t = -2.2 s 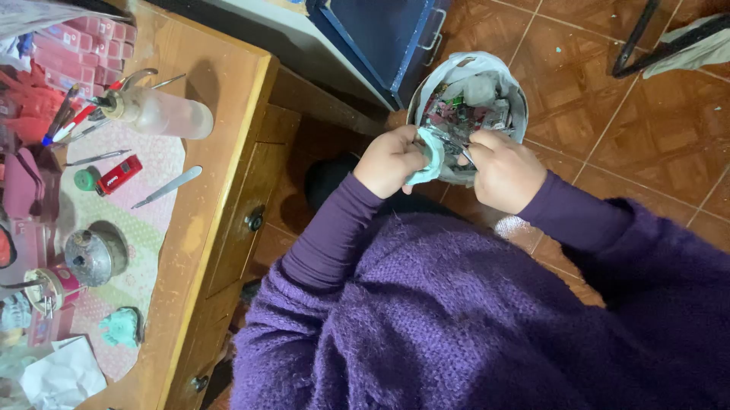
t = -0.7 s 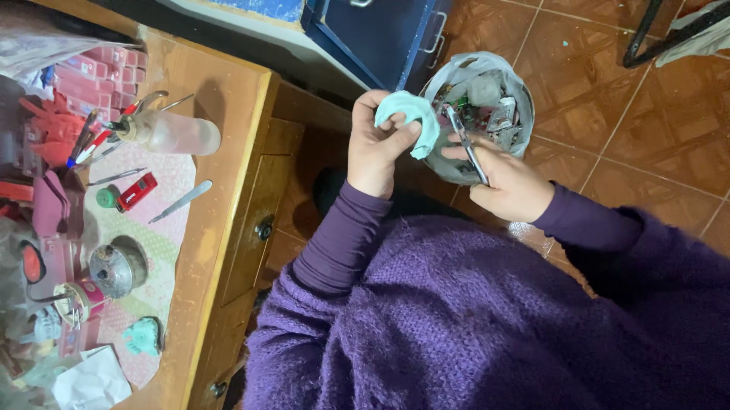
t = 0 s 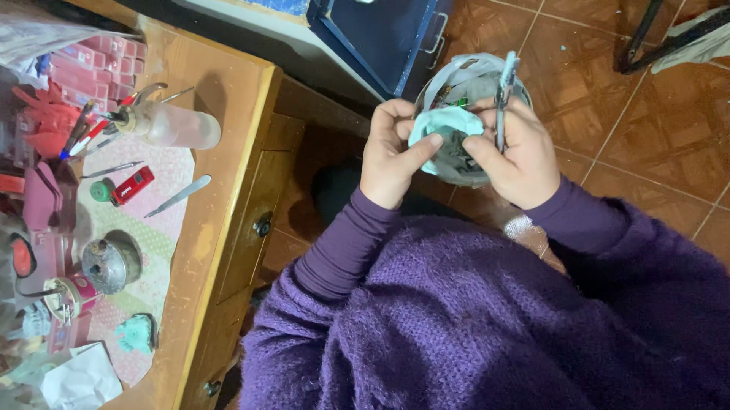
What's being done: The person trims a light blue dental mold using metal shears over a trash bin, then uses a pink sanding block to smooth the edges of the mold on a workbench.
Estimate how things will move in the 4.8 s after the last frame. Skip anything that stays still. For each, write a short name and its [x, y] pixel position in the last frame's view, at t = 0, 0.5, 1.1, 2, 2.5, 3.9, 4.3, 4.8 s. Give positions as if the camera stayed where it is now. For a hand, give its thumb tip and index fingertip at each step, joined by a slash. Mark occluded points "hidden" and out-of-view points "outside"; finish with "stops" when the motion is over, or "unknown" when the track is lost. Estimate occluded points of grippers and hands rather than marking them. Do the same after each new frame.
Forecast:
light blue dental mold: [444, 123] [426, 137] [420, 125] [423, 133] [431, 127] [433, 138] [425, 145] [424, 145]
metal shears: [503, 100] [480, 110] [476, 107] [469, 111] [472, 125] [472, 127] [466, 126] [465, 128]
left hand: [440, 138]/[414, 110] [420, 129]/[427, 118] [415, 135]/[419, 104] [419, 135]/[417, 116] [422, 131]/[425, 106] [433, 146]/[431, 118] [426, 151]/[424, 124] [425, 149]/[424, 124]
right hand: [464, 137]/[476, 138] [493, 145]/[462, 118] [505, 133]/[490, 100] [504, 128]/[493, 118] [501, 169]/[468, 138] [508, 165]/[480, 139] [510, 154]/[486, 125] [500, 155]/[486, 135]

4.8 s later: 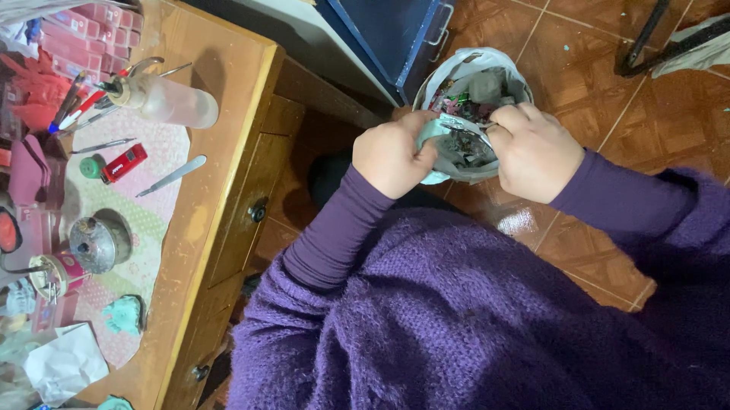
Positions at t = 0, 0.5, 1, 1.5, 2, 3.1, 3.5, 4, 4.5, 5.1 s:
light blue dental mold: [431, 141] [444, 132] [446, 127] [445, 131] [443, 132] [438, 126] [441, 117] [430, 123] [451, 120] [458, 116]
metal shears: [472, 126] [493, 126] [490, 123] [487, 121] [477, 119] [473, 116] [482, 113] [484, 117] [494, 118] [500, 121]
left hand: [433, 145]/[432, 120] [434, 139]/[444, 104] [439, 136]/[448, 98] [439, 139]/[441, 100] [443, 139]/[442, 103] [433, 122]/[438, 92] [442, 152]/[438, 80] [437, 165]/[427, 72] [455, 164]/[463, 69] [459, 161]/[471, 68]
right hand: [506, 155]/[493, 135] [539, 157]/[514, 138] [527, 170]/[476, 127] [529, 165]/[496, 130] [519, 153]/[494, 127] [505, 150]/[481, 137] [519, 140]/[497, 125] [527, 124]/[503, 97] [526, 124]/[509, 99] [533, 130]/[521, 124]

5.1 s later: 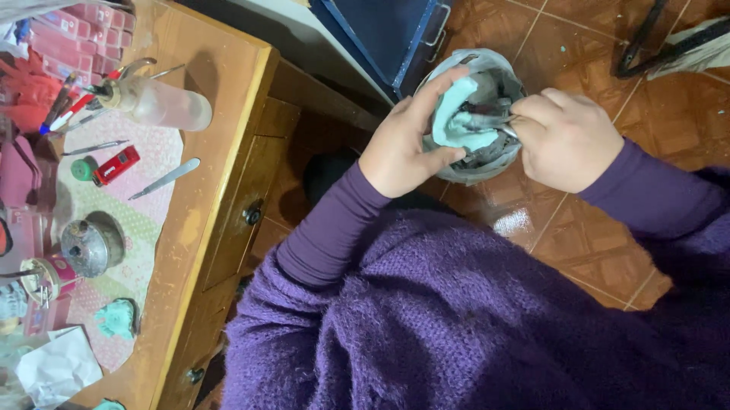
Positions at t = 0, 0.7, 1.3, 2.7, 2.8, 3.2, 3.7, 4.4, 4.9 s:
light blue dental mold: [453, 116] [445, 103] [446, 113] [442, 113] [441, 115] [445, 114] [446, 113] [456, 119] [444, 120]
metal shears: [495, 121] [525, 97] [515, 114] [478, 123] [477, 122] stops
left hand: [454, 161]/[465, 68] [438, 130]/[446, 57] [461, 135]/[429, 64] [452, 129]/[424, 91] [451, 128]/[425, 93] [437, 126]/[447, 92] [442, 136]/[459, 109] [432, 124]/[452, 97] [438, 132]/[464, 107]
right hand: [527, 129]/[516, 123] [567, 139]/[547, 95] [529, 162]/[497, 119] [492, 171]/[474, 146] [495, 166]/[477, 150] [512, 163]/[499, 139] [522, 146]/[510, 132] [531, 155]/[517, 129] [529, 151]/[516, 139]

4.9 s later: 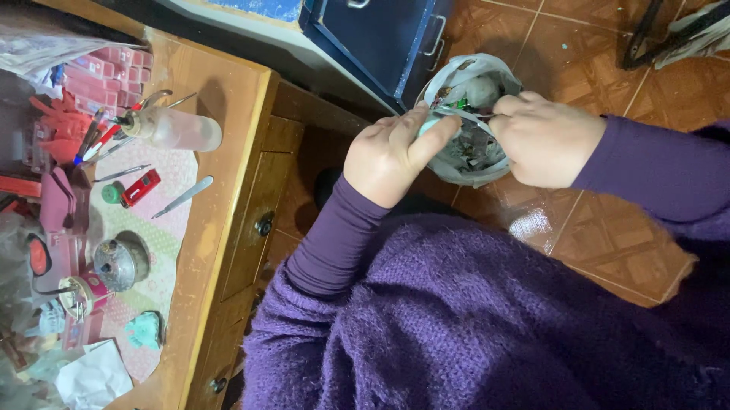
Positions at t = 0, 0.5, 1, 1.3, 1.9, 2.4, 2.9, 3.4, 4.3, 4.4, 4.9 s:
light blue dental mold: [432, 124] [428, 123] [408, 120] [405, 117] [420, 130] [416, 116] [421, 118] [392, 119] [414, 127] [423, 129] [433, 131]
metal shears: [474, 118] [472, 122] [484, 109] [490, 108] [504, 79] [469, 112] [463, 112] [460, 119] [499, 79] [506, 74] [519, 68]
left hand: [428, 136]/[450, 111] [417, 133]/[429, 104] [430, 145]/[384, 87] [427, 144]/[377, 74] [437, 164]/[394, 84] [426, 133]/[395, 76] [410, 127]/[426, 94] [422, 133]/[361, 86] [427, 155]/[387, 82] [430, 163]/[395, 81] [424, 178]/[398, 82]
right hand: [526, 148]/[513, 137] [512, 150]/[510, 147] [520, 153]/[476, 119] [530, 145]/[491, 106] [472, 131]/[459, 101] [496, 159]/[468, 126] [496, 146]/[480, 121] [500, 158]/[475, 135] [466, 133]/[460, 106] [471, 137]/[461, 104] [475, 130]/[469, 108]

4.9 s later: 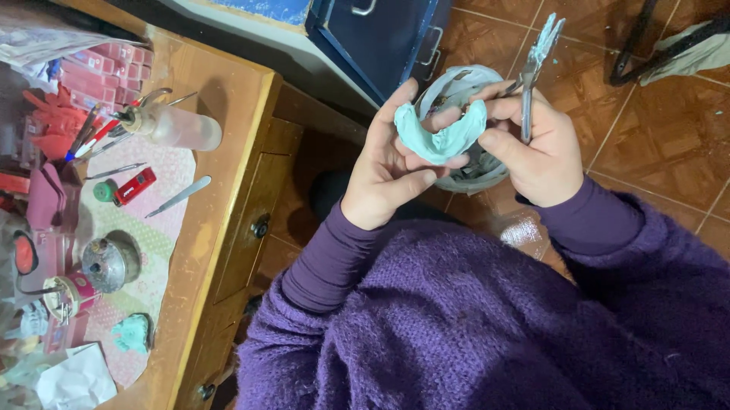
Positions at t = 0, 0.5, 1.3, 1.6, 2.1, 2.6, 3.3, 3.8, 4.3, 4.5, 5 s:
light blue dental mold: [440, 137] [409, 134] [314, 187] [268, 225] [246, 279] [258, 275] [242, 277] [233, 314] [226, 322] stops
metal shears: [530, 80] [487, 92] outside outside outside outside hidden hidden hidden hidden hidden
wooden desk drawer: [254, 224] [254, 224] [254, 224] [254, 224] [254, 224] [254, 224] [254, 224] [267, 181] [253, 198] stops
yellow utility knife: hidden hidden hidden hidden hidden hidden hidden [247, 203] [247, 203] [267, 197] [290, 146]
left hand: [429, 183]/[408, 87] [413, 161]/[395, 143] [315, 202]/[295, 170] [274, 244]/[254, 209] [253, 298]/[235, 268] [268, 294]/[242, 261] [239, 282]/[225, 260] [233, 318]/[215, 311] [223, 322]/[207, 314] [225, 321]/[203, 316] [231, 321]/[207, 312]
right hand: [481, 138]/[476, 117] [506, 134]/[484, 95] [519, 130]/[524, 118] outside outside [277, 100]/[278, 100] [284, 178]/[259, 161] [336, 182]/[318, 178] [268, 169]/[273, 160] [294, 179]/[284, 162] [320, 130]/[320, 113]

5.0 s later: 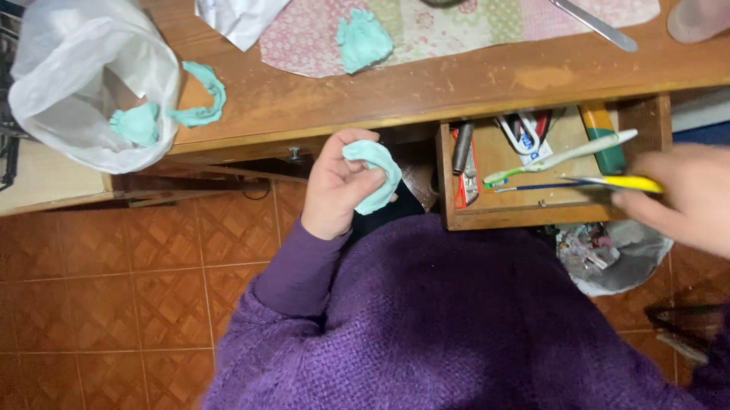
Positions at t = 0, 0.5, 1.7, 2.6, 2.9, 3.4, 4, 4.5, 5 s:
light blue dental mold: [379, 173] [439, 170] [725, 302] [686, 284] [662, 278] [662, 261] [667, 284] [683, 282] [672, 270]
wooden desk drawer: [553, 171] [565, 158] [612, 127] stops
yellow utility knife: [625, 182] [628, 224] outside [727, 315] [711, 304] [698, 290] [703, 296] outside outside
left hand: [380, 180]/[372, 137] [436, 185]/[445, 134] outside [699, 279]/[723, 268] [674, 273]/[694, 261] [678, 252]/[693, 242] [677, 281]/[699, 269] [695, 270]/[718, 257] [686, 258]/[707, 250]
right hand: [627, 197]/[648, 190] [618, 224]/[598, 211] [665, 325]/outside [670, 307]/[679, 295] [658, 305]/[656, 292] [672, 275]/[646, 303] [624, 306]/[656, 289] [658, 310]/[681, 284] [720, 306]/[684, 278]

